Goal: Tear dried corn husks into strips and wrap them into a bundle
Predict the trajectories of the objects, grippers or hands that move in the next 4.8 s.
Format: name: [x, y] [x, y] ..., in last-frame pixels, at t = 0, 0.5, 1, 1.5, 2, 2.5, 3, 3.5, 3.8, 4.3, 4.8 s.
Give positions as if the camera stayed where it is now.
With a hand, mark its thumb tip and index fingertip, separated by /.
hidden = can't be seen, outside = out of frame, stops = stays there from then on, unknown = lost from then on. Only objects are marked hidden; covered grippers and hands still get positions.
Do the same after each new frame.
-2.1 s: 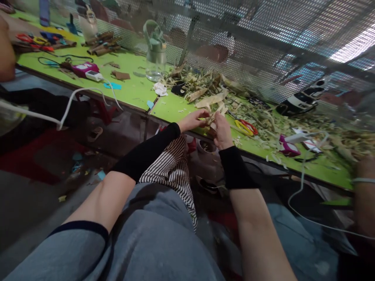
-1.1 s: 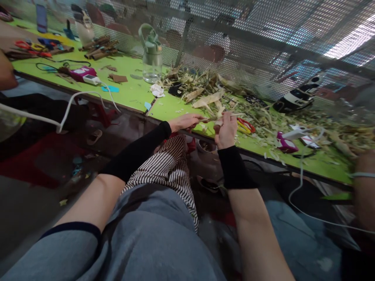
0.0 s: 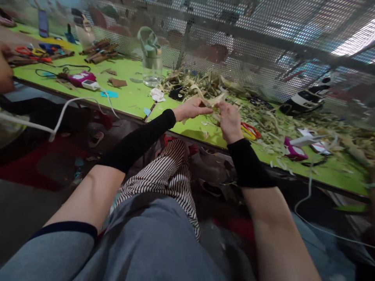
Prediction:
bundle of thin corn husk strips: [213, 108] [210, 99] [221, 103] [211, 105] [209, 111] [210, 111] [211, 109] [211, 112] [212, 114] [209, 109] [212, 112]
left hand: [212, 110]/[208, 112] [211, 93]/[208, 101] [222, 105]/[215, 108] [209, 106]/[208, 106] [209, 111]/[208, 113] [209, 109]/[209, 112] [211, 107]/[209, 107] [213, 112]/[208, 118] [213, 115]/[211, 121] [212, 104]/[208, 111] [212, 113]/[211, 115]

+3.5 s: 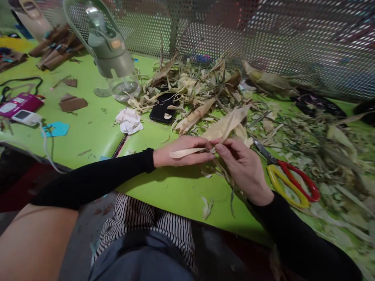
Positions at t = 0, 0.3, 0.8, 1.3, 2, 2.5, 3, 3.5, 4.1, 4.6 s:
bundle of thin corn husk strips: [213, 151] [214, 156] [209, 147] [214, 152] [218, 169] [220, 177] [214, 149] [213, 147] [211, 146] [208, 144]
left hand: [216, 155]/[208, 157] [216, 162]/[213, 165] [214, 139]/[207, 148] [214, 156]/[214, 154] [219, 174]/[211, 179] [212, 182]/[206, 187] [208, 155]/[214, 146] [218, 146]/[213, 146] [219, 146]/[211, 149] [210, 139]/[207, 143]
right hand: [214, 143]/[211, 146] [226, 139]/[220, 143] [205, 149]/[211, 163] [216, 146]/[217, 149] [215, 143]/[220, 150] [213, 145]/[218, 150] [204, 149]/[216, 159] [210, 150]/[209, 159] [211, 149]/[212, 159] [209, 149]/[213, 153]

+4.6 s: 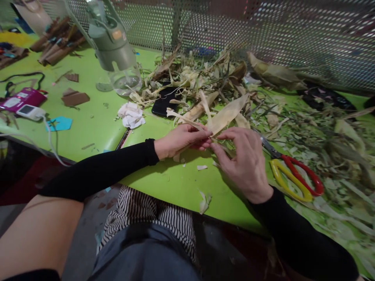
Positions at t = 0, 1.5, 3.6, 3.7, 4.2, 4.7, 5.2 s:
left hand: [213, 133]/[210, 137] [213, 138]/[216, 143] [213, 143]/[213, 140] [213, 143]/[214, 141] [216, 142]/[214, 140] [217, 136]/[212, 137] [221, 145]/[214, 143]
right hand: [212, 143]/[215, 148] [202, 154]/[215, 168] unknown

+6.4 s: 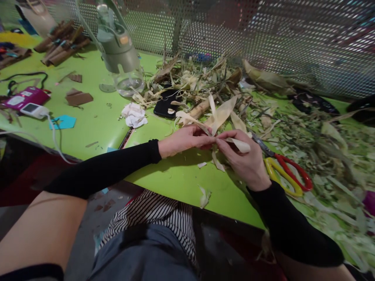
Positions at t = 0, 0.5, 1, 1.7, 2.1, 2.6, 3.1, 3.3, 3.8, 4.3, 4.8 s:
bundle of thin corn husk strips: [214, 137] [211, 132] [210, 139] [212, 138] [211, 140] [210, 145] [211, 148] [207, 151] [213, 150] stops
left hand: [218, 140]/[211, 139] [211, 132]/[206, 126] [212, 145]/[209, 147] [214, 142]/[211, 145] [215, 151]/[216, 150] [213, 152]/[213, 159] [218, 153]/[209, 162] [210, 159]/[204, 164] [216, 155]/[211, 163] [217, 156]/[208, 164] [213, 157]/[207, 164]
right hand: [214, 139]/[217, 141] [207, 143]/[214, 152] [210, 140]/[210, 145] [215, 140]/[209, 141] [211, 143]/[209, 140] [212, 142]/[210, 138] [216, 146]/[207, 139] [205, 152]/[198, 147] [215, 145]/[216, 143] [217, 146]/[214, 144] [211, 148]/[204, 145]

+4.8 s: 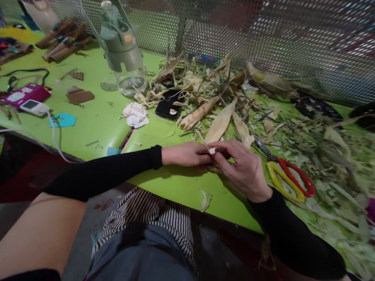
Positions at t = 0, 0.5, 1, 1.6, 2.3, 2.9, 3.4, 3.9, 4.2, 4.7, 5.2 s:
bundle of thin corn husk strips: [213, 152] [216, 155] [215, 155] [217, 160] [217, 157] [215, 151] [215, 146] [216, 147] [217, 146] [217, 146] [216, 143]
left hand: [215, 159]/[208, 166] [217, 160]/[210, 167] [214, 159]/[210, 165] [220, 157]/[207, 163] [219, 162]/[206, 165] [220, 153]/[212, 159] [217, 145]/[214, 147] [215, 150]/[215, 145] [212, 148]/[218, 142] [218, 149]/[214, 145] [210, 142]/[214, 137]
right hand: [213, 150]/[206, 147] [219, 150]/[208, 140] [220, 149]/[208, 143] [227, 153]/[209, 135] [219, 146]/[204, 142] [222, 146]/[210, 148] [214, 147]/[214, 151] [216, 147]/[215, 149] [219, 147]/[218, 148] [218, 148]/[218, 148] [220, 146]/[223, 143]

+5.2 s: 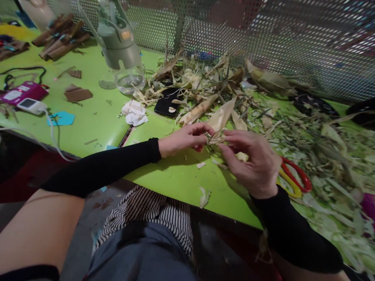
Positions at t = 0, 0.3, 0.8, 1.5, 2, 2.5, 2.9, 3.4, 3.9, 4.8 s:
bundle of thin corn husk strips: [214, 140] [219, 139] [238, 139] [224, 142] [225, 143] [224, 144] [225, 147] [219, 146] [214, 133] [219, 138]
left hand: [210, 140]/[213, 135] [211, 144]/[215, 130] [204, 143]/[208, 133] [221, 149]/[223, 139] [224, 142]/[228, 146] [228, 152]/[222, 153] [226, 152]/[219, 155] [215, 153]/[211, 158] [212, 133]/[217, 134] [222, 143]/[218, 140]
right hand: [218, 143]/[222, 140] [206, 148]/[216, 135] [225, 140]/[226, 140] [221, 132]/[224, 138] [245, 129]/[228, 138] [243, 124]/[230, 137] [244, 123]/[235, 128] [215, 138]/[215, 142] [222, 136]/[222, 148] [227, 131]/[228, 155]

